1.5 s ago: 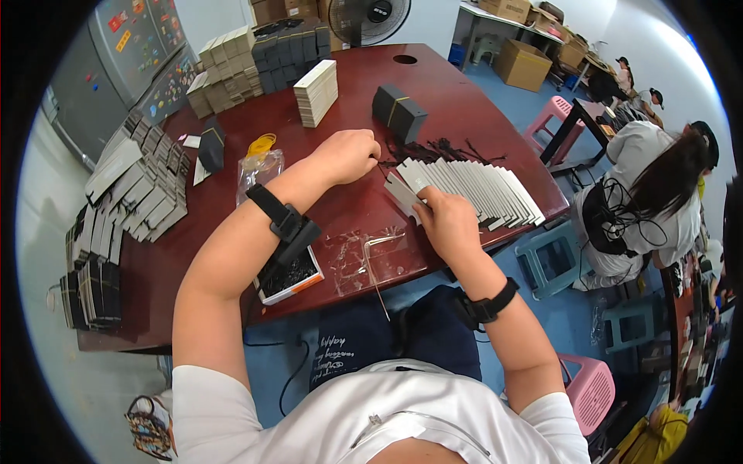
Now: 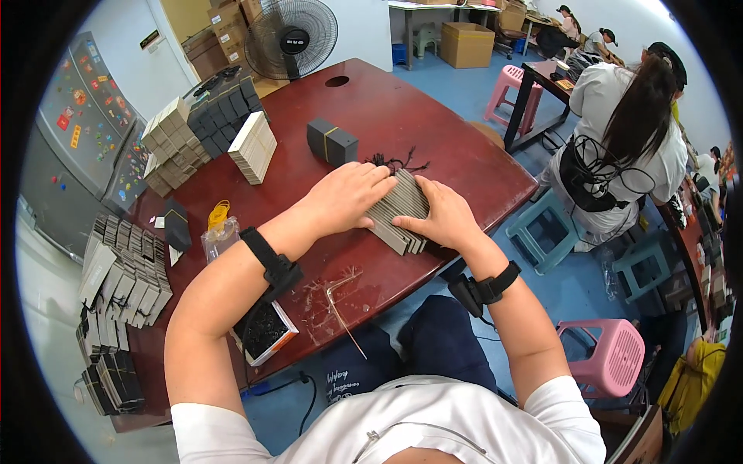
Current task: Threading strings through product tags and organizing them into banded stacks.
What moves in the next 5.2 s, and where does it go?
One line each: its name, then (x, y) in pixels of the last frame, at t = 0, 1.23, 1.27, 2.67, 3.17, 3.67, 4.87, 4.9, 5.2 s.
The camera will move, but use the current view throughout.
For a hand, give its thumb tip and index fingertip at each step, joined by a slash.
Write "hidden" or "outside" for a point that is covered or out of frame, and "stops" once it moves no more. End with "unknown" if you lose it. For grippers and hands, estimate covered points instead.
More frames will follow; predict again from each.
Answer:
stack of grey tags with black strings: (397, 212) (396, 209) (394, 209) (404, 209) (421, 201) (415, 201) (450, 205) (452, 205) (442, 210)
left hand: (367, 220)/(389, 183) (367, 173)/(355, 164) (362, 171)/(360, 166) (408, 242)/(400, 181) (365, 222)/(351, 145) (412, 228)/(327, 158) (386, 270)/(381, 245) (380, 270)/(375, 246) (439, 271)/(375, 193)
right hand: (400, 218)/(421, 178) (403, 194)/(423, 170) (403, 194)/(423, 170) (416, 244)/(406, 175) (442, 234)/(435, 158) (467, 248)/(418, 126) (503, 246)/(459, 136) (504, 243)/(462, 135) (493, 247)/(448, 141)

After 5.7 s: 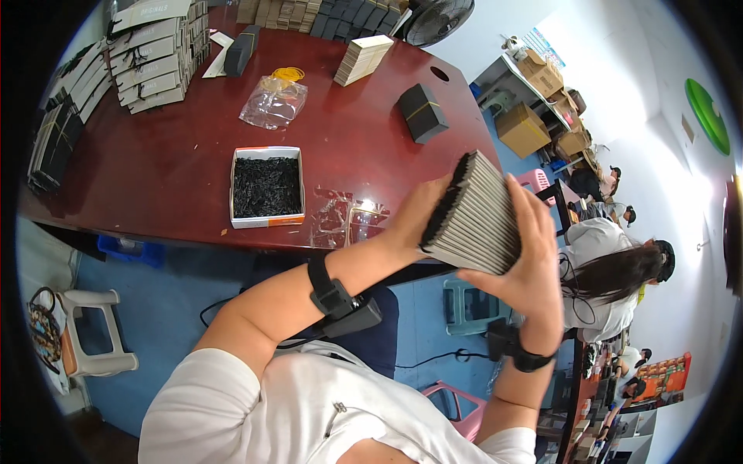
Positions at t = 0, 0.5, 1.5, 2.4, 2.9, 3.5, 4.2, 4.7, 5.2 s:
stack of grey tags with black strings: (474, 216) (420, 191) (197, 130) (167, 130) (169, 122) (192, 129) (326, 225) (400, 270) (359, 244)
yellow rubber band: hidden hidden hidden hidden (299, 82) (351, 87) (411, 222) (382, 275) (351, 273)
left hand: (479, 219)/(481, 184) (394, 266)/(421, 208) (153, 236)/(247, 95) (100, 149)/(190, 100) (105, 151)/(194, 94) (122, 137)/(221, 95) (271, 222)/(350, 196) (387, 320)/(414, 237) (283, 245)/(379, 204)
right hand: (468, 270)/(514, 178) (387, 251)/(457, 155) (202, 232)/(255, 78) (336, 81)/(339, 78) (302, 83)/(304, 82) (366, 82)/(363, 86) (436, 239)/(429, 246) (421, 335)/(390, 297) (411, 302)/(420, 299)

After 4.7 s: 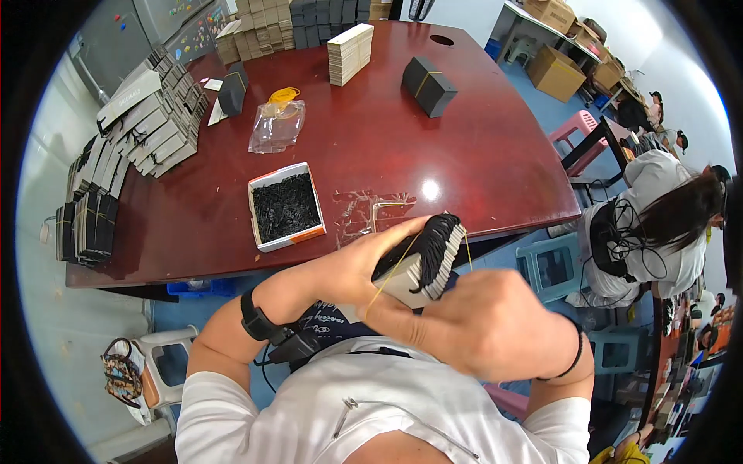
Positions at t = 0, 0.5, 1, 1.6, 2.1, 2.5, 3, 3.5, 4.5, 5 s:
stack of grey tags with black strings: (420, 262) (354, 249) (403, 342) (432, 299) (473, 232) (485, 183) (474, 129) (492, 173) (512, 168) (417, 179)
yellow rubber band: (392, 274) (362, 276) (393, 314) (410, 294) (455, 241) (463, 187) (465, 139) (494, 172) (451, 161) (418, 155)
left hand: (411, 318)/(433, 222) (265, 272)/(379, 199) (322, 382)/(459, 308) (399, 357)/(462, 233) (456, 279)/(487, 170) (469, 230)/(483, 131) (488, 175)/(449, 83) (487, 158)/(486, 137) (508, 173)/(501, 148) (335, 194)/(419, 194)
right hand: (439, 333)/(388, 299) (443, 292)/(452, 288) (459, 275)/(468, 273) (505, 244)/(478, 211) (477, 286)/(478, 217) (469, 253)/(465, 203) (497, 209)/(534, 173) (511, 166)/(513, 149) (545, 168)/(529, 152) (490, 171)/(449, 137)

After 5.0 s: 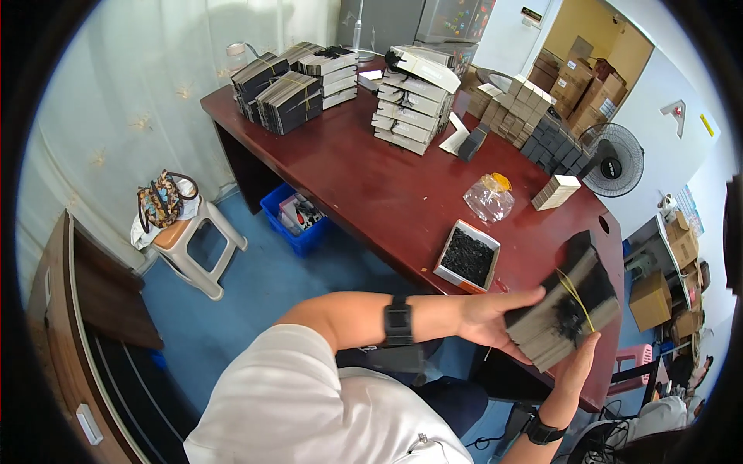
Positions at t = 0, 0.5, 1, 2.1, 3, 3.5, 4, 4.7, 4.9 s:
stack of grey tags with black strings: (565, 311) (297, 57) (289, 89) (318, 92) stops
yellow rubber band: (576, 298) (300, 50) (292, 86) (326, 87) stops
stack of black tags: (579, 245) (579, 245) (579, 245) (584, 258) (530, 254) (528, 258) (531, 266) (528, 251) (529, 254)
yellow rubber band: (584, 251) (584, 251) (584, 251) (586, 257) (529, 257) (529, 260) (548, 254) (548, 240) (549, 248)
left hand: (538, 285)/(560, 320) (300, 71)/(286, 48) (282, 92)/(266, 68) (455, 277)/(475, 257) (535, 215)/(548, 244) (542, 224)/(552, 258) (535, 268)/(543, 286) (524, 258)/(536, 276) (523, 271)/(536, 283)
right hand: (598, 334)/(588, 300) (566, 358)/(580, 350) (560, 357)/(576, 349) (579, 269)/(591, 270) (541, 276)/(550, 269) (536, 289)/(543, 287) (566, 267)/(563, 265) (579, 251)/(578, 250) (580, 255)/(581, 253)

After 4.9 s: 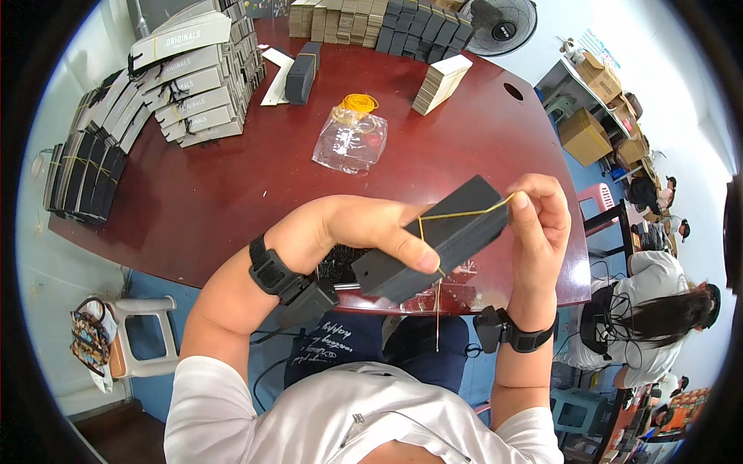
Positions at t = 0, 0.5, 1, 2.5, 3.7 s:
stack of black tags: (432, 239) (435, 243) (432, 190) (456, 200) (428, 195)
yellow rubber band: (462, 215) (433, 235) (492, 164) (445, 146) (445, 146)
left hand: (431, 273)/(459, 252) (437, 294)/(469, 242) (439, 170)/(465, 198) (453, 225)/(459, 190) (450, 206)/(446, 188)
right hand: (516, 199)/(516, 192) (498, 190)/(494, 190) (501, 167)/(500, 170) (444, 233)/(456, 191) (470, 210)/(466, 192)

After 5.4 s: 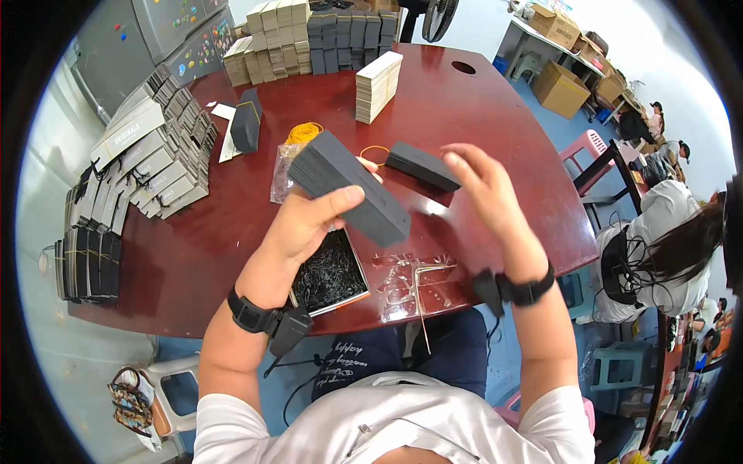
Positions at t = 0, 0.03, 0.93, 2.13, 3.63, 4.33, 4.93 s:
stack of black tags: (351, 189) (348, 187) (344, 181) (417, 236) (419, 247) (420, 245) (424, 241)
stack of black tags: (423, 167) (424, 167) (441, 142) (435, 162) stops
left hand: (360, 194)/(368, 168) (355, 187)/(362, 161) (355, 177)/(363, 157) (415, 239)/(409, 210) (406, 240)/(413, 217) (402, 238)/(411, 213) (410, 241)/(413, 214)
right hand: (438, 172)/(439, 161) (448, 151)/(449, 149) (446, 160)/(448, 134) (399, 268)/(410, 225) (408, 265)/(406, 237) stops

